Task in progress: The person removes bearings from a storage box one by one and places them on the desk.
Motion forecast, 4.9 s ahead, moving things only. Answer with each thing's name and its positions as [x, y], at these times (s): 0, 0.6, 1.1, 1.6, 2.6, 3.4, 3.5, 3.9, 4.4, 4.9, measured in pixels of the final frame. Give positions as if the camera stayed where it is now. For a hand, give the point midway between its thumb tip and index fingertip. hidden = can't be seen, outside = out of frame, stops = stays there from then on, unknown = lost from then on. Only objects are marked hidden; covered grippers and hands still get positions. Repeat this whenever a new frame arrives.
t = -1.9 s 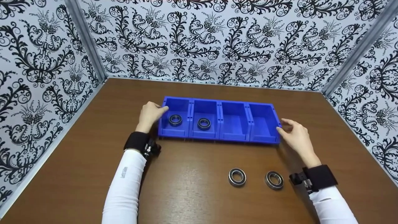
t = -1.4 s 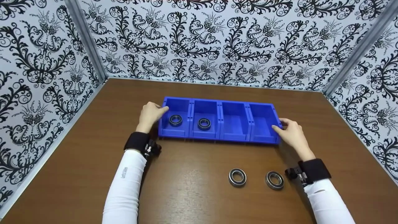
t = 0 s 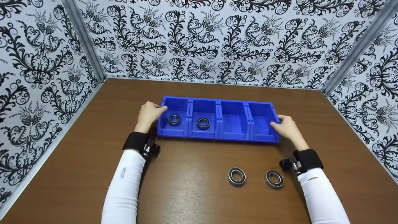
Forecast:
left hand: [166, 112] [165, 113] [166, 111] [165, 110] [165, 111] [165, 109] [166, 109] [168, 109] [177, 109] [187, 112]

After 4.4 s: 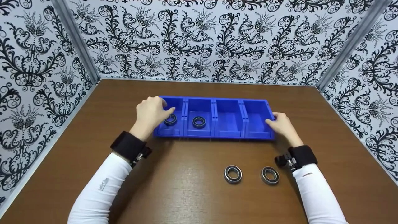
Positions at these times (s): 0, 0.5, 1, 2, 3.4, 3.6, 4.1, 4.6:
left hand: [172, 109] [182, 111] [190, 111] [202, 115] [205, 124] stops

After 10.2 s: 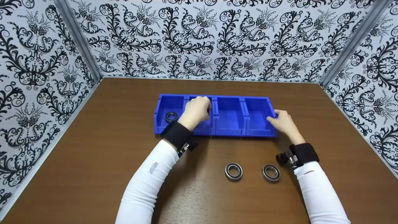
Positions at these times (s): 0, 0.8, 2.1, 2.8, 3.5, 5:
black and silver ball bearing: [206, 111] [205, 112] [204, 120] [202, 126] [203, 133] [202, 150]
left hand: [208, 114] [209, 115] [208, 124] [206, 131] [207, 138] [206, 154]

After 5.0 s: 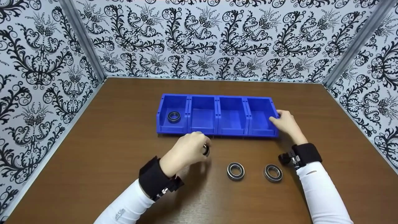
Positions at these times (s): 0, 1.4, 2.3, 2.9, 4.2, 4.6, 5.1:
black and silver ball bearing: [204, 149] [204, 163] [205, 168] stops
left hand: [209, 154] [207, 169] [208, 175] stops

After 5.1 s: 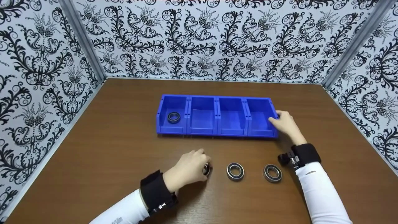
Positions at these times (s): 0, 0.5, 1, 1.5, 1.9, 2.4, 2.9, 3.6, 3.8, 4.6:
left hand: [207, 175] [208, 175] [206, 171] [202, 167] [197, 159] [189, 148] [185, 140] [182, 127] [182, 124] [179, 120]

